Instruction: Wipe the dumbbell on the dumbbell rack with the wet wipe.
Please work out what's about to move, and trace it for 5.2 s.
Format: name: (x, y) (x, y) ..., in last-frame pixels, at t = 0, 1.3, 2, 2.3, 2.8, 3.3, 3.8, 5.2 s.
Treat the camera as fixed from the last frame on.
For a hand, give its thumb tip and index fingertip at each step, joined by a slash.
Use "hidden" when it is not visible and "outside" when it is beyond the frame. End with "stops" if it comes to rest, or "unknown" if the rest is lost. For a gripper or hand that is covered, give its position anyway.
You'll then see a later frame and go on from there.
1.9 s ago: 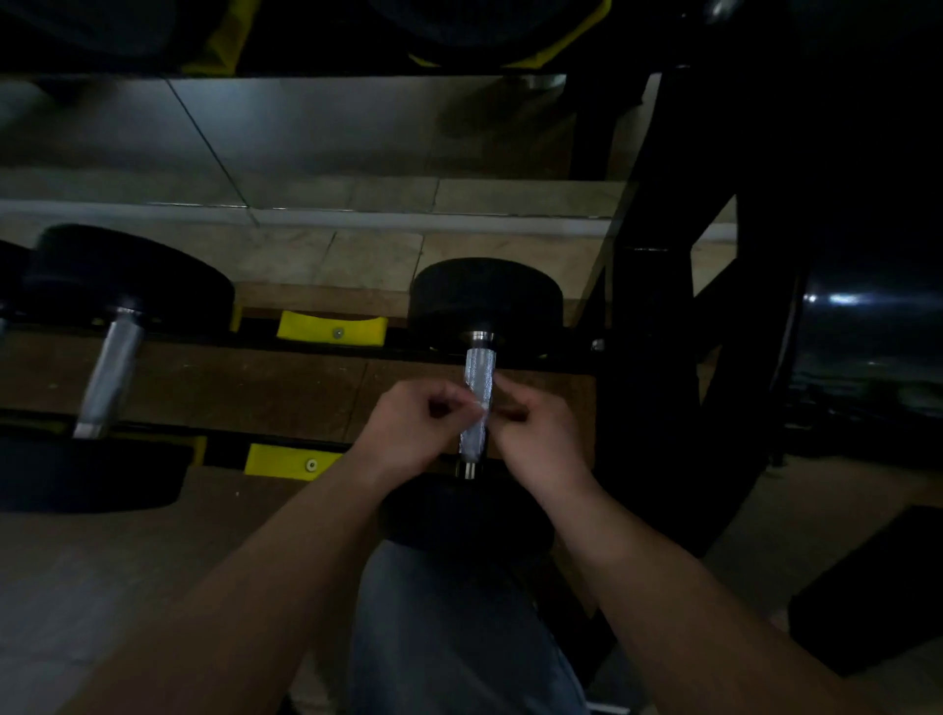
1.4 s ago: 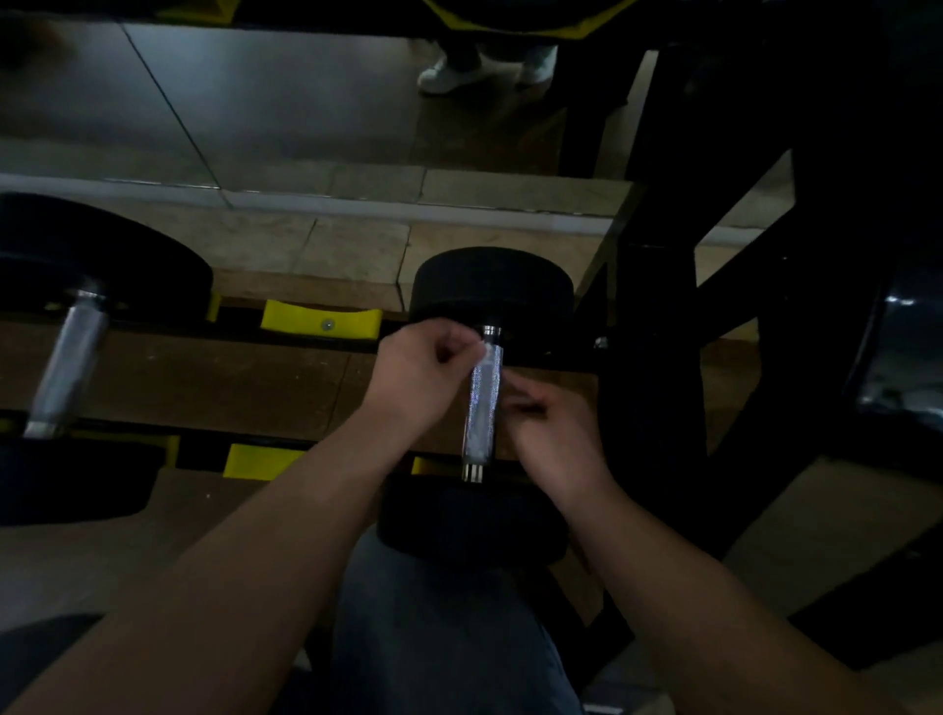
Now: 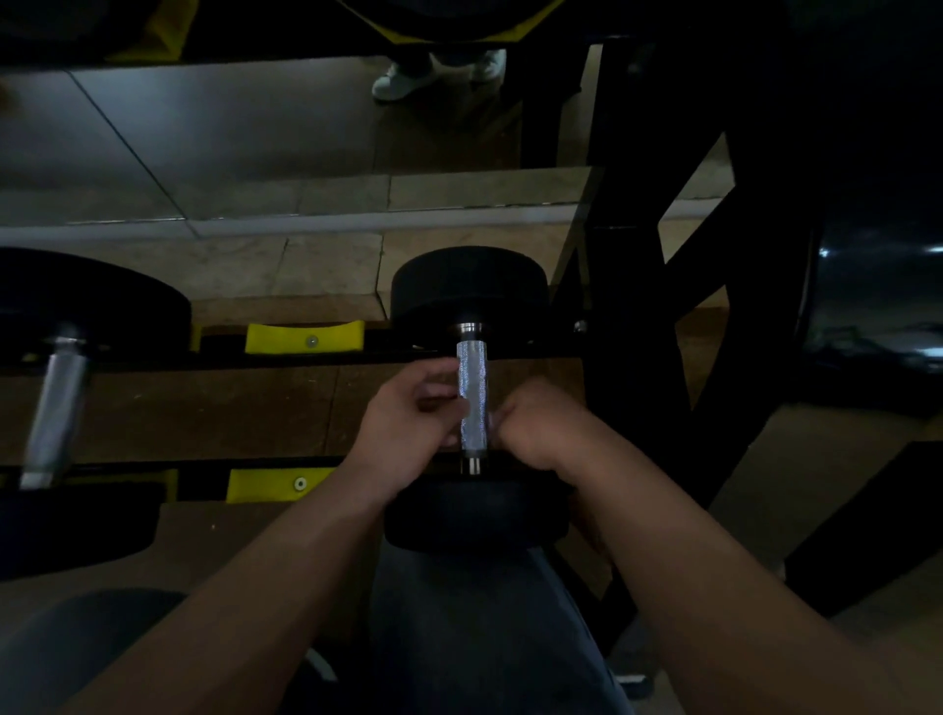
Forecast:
small white wet wipe: (488, 423) (445, 362) (491, 410) (497, 388) (491, 364) (469, 375) (476, 394) (19, 399)
left hand: (468, 399)/(462, 361) (432, 427)/(442, 392) (446, 429)/(464, 393) (446, 429)/(459, 386) (440, 370)/(445, 347) (461, 388)/(475, 381) (459, 440)/(476, 434) outside
right hand: (492, 420)/(494, 433) (455, 354)/(457, 363) (486, 409)/(487, 424) (498, 395)/(473, 380) (498, 360)/(489, 353) (487, 380)/(475, 361) (479, 382)/(479, 352) (26, 370)/(39, 375)

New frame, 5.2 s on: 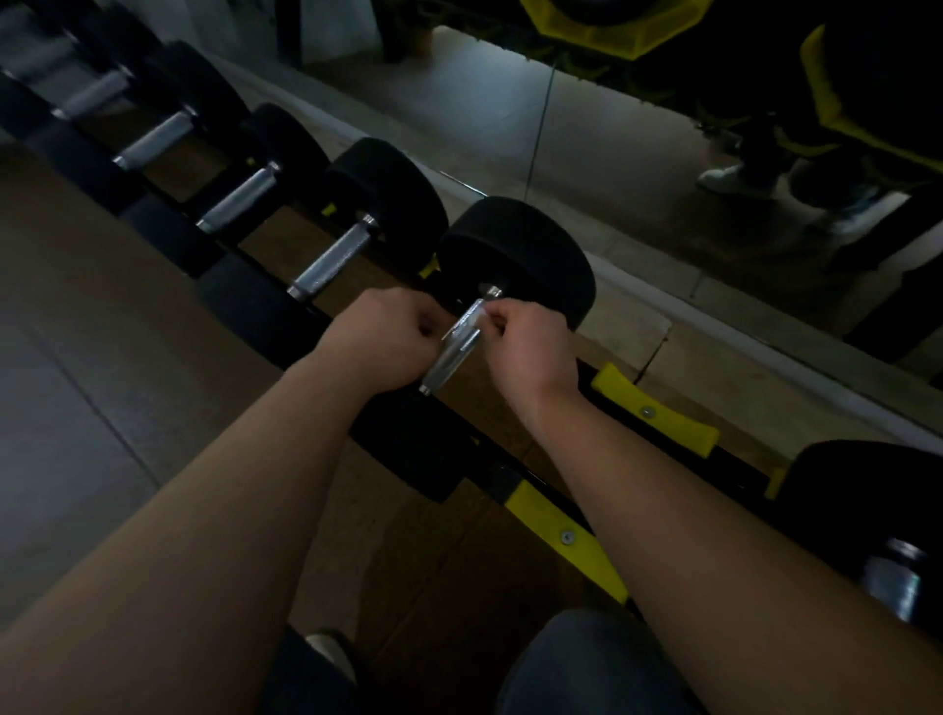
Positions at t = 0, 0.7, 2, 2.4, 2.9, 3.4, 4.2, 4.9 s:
small white wet wipe: (466, 326) (444, 354) (486, 312) (471, 343) (482, 324) (474, 334) (447, 362) (438, 364)
left hand: (436, 336)/(451, 325) (423, 327)/(444, 321) (448, 360)/(452, 331) (448, 359)/(452, 333) (448, 353)/(451, 329) (448, 353)/(448, 333) (446, 345)/(451, 330) (426, 335)/(458, 327)
right hand: (484, 308)/(478, 313) (440, 387)/(431, 377) (503, 310)/(482, 315) (481, 343)/(461, 361) (493, 323)/(471, 331) (475, 328)/(462, 325) (447, 338)/(447, 359) (445, 376)/(435, 383)

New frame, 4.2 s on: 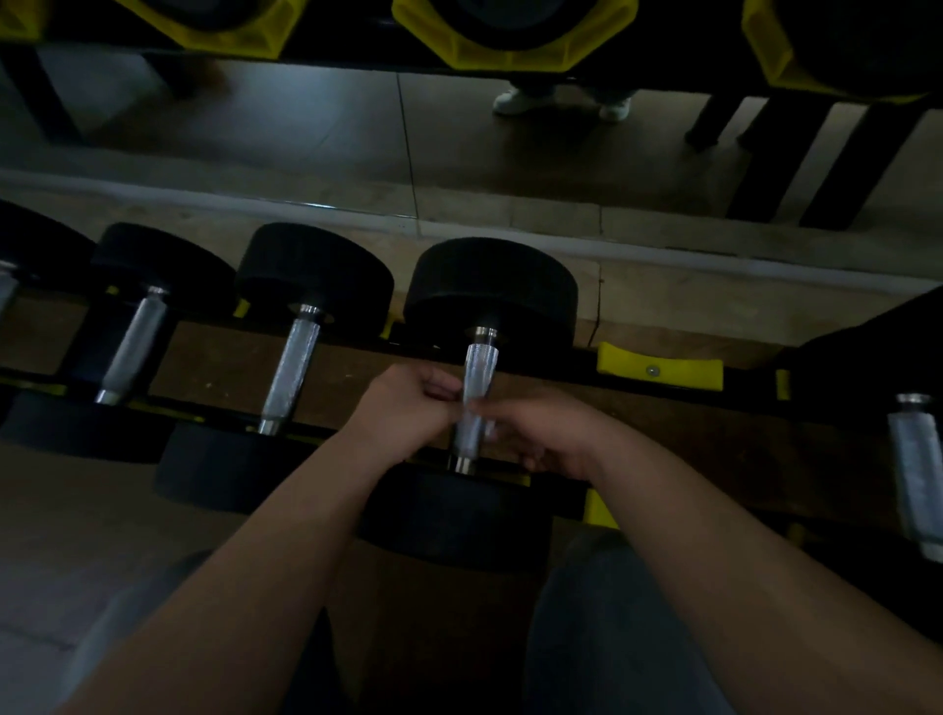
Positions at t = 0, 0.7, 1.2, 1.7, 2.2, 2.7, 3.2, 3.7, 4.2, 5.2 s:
small white wet wipe: (477, 423) (474, 432) (459, 426) (455, 394) (451, 397) (450, 438) (456, 431) (476, 412) (475, 414) (473, 387)
left hand: (469, 408)/(465, 390) (446, 408)/(475, 387) (447, 401)/(469, 382) (430, 397)/(444, 377) (448, 407)/(451, 386) (440, 441)/(438, 450) (440, 449)/(449, 451) (430, 432)/(476, 433) (432, 426)/(472, 420) (477, 383)/(478, 381)
right hand: (467, 401)/(473, 419) (489, 441)/(479, 450) (458, 423)/(456, 412) (441, 390)/(440, 394) (449, 391)/(453, 390) (474, 402)/(471, 388) (480, 399)/(485, 370) (500, 390)/(497, 376) (518, 394)/(507, 375) (463, 385)/(459, 378)

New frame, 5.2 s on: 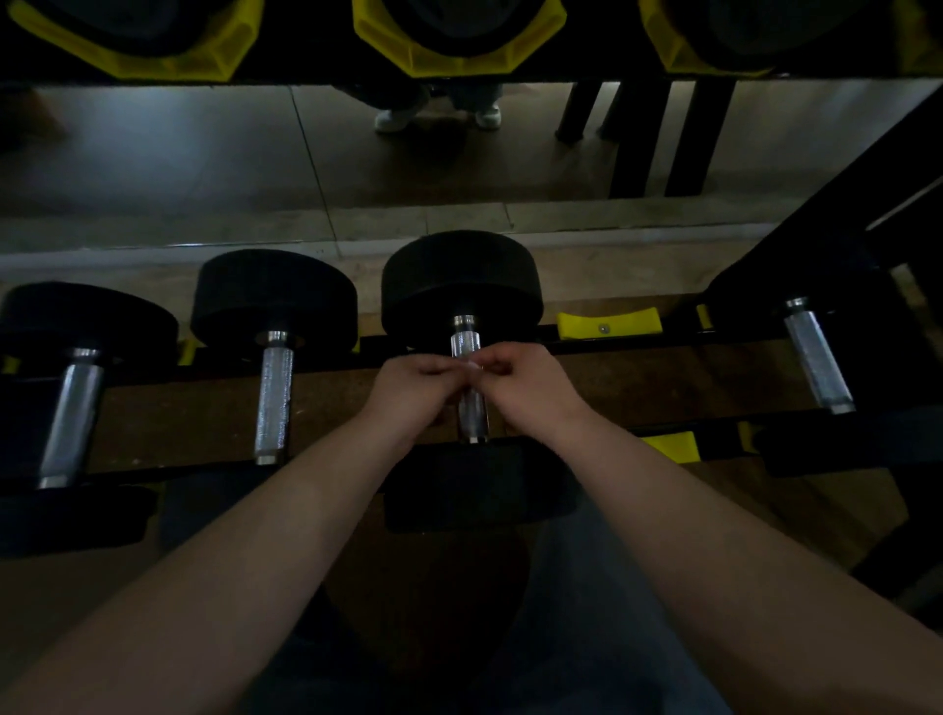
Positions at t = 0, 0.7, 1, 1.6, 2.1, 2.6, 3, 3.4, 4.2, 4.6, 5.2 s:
small white wet wipe: (471, 369) (479, 391) (473, 367) (459, 407) (347, 360) (267, 383) (266, 405) (266, 392) (257, 397) (252, 381) (247, 386)
left hand: (473, 364)/(473, 363) (460, 378)/(456, 354) (465, 377)/(454, 356) (444, 368)/(454, 361) (343, 358)/(338, 342) (263, 415)/(275, 388) (254, 402)/(271, 386) (263, 420)/(266, 395) (240, 408)/(260, 402) (229, 403)/(235, 397) (233, 420)/(225, 399)
right hand: (464, 368)/(456, 364) (473, 405)/(487, 410) (484, 364)/(478, 374) (465, 394)/(452, 393) (342, 353)/(334, 349) (270, 357)/(263, 351) (272, 399)/(258, 394) (265, 375)/(259, 373) (252, 386)/(249, 387) (266, 364)/(256, 363) (265, 369)/(265, 371)

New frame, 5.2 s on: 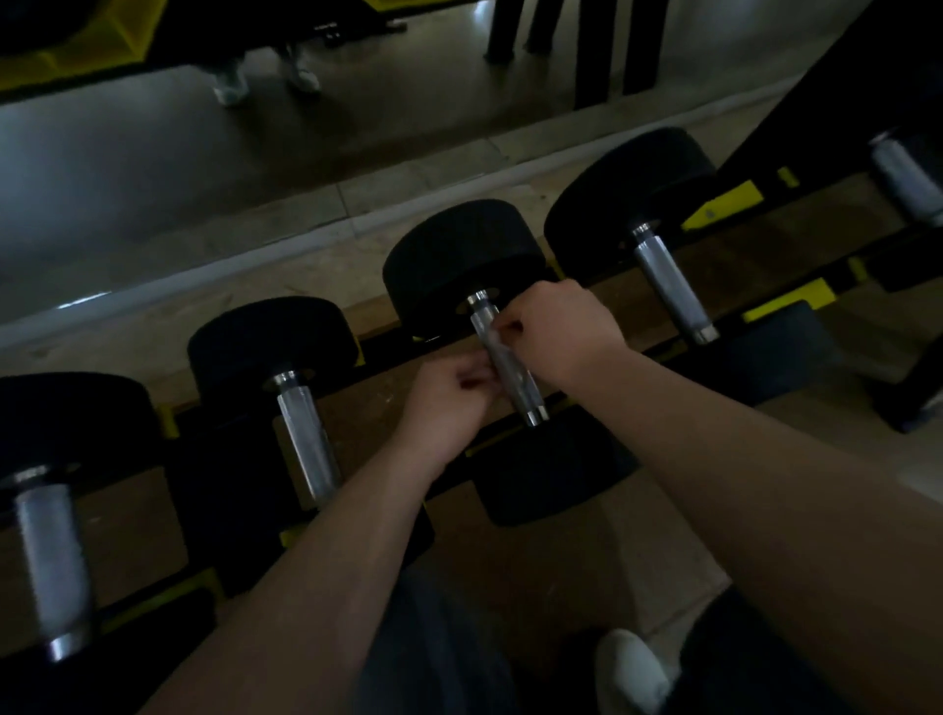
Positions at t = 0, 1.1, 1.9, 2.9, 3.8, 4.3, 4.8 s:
small white wet wipe: (500, 348) (527, 379) (510, 337) (516, 372) (514, 346) (504, 318) (500, 308)
left hand: (496, 385)/(510, 360) (501, 400)/(496, 351) (516, 403)/(508, 346) (497, 413)/(496, 354) stops
right hand: (508, 326)/(494, 332) (540, 381)/(553, 390) (514, 349)/(520, 350) (525, 374)/(517, 374) (520, 349)/(505, 346) (500, 316)/(495, 316) (497, 313)/(492, 312)

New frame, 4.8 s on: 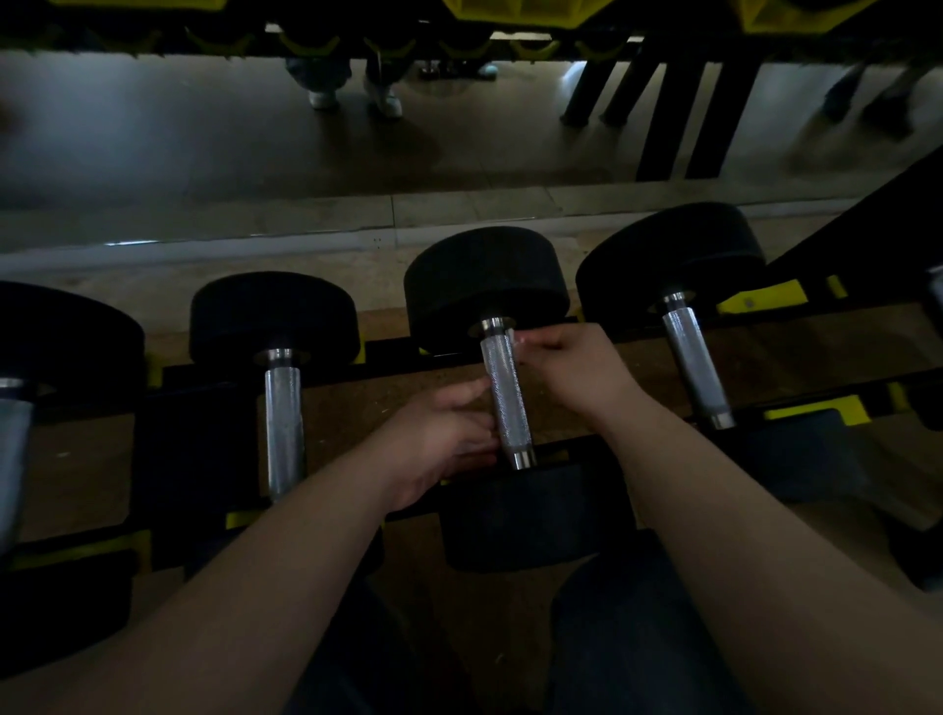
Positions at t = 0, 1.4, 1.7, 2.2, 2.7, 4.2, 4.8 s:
small white wet wipe: (514, 339) (483, 370) (475, 335) (489, 358) (499, 372) (524, 444) (486, 370)
left hand: (485, 442)/(494, 381) (485, 433)/(499, 383) (475, 422)/(488, 381) (494, 355)/(501, 350) (485, 368)/(496, 370) (526, 448)/(524, 440) (481, 378)/(483, 360)
right hand: (510, 343)/(505, 341) (488, 367)/(479, 369) (483, 328)/(478, 331) (507, 358)/(485, 354) (527, 369)/(510, 366) (553, 392)/(529, 395) (558, 385)/(534, 387)

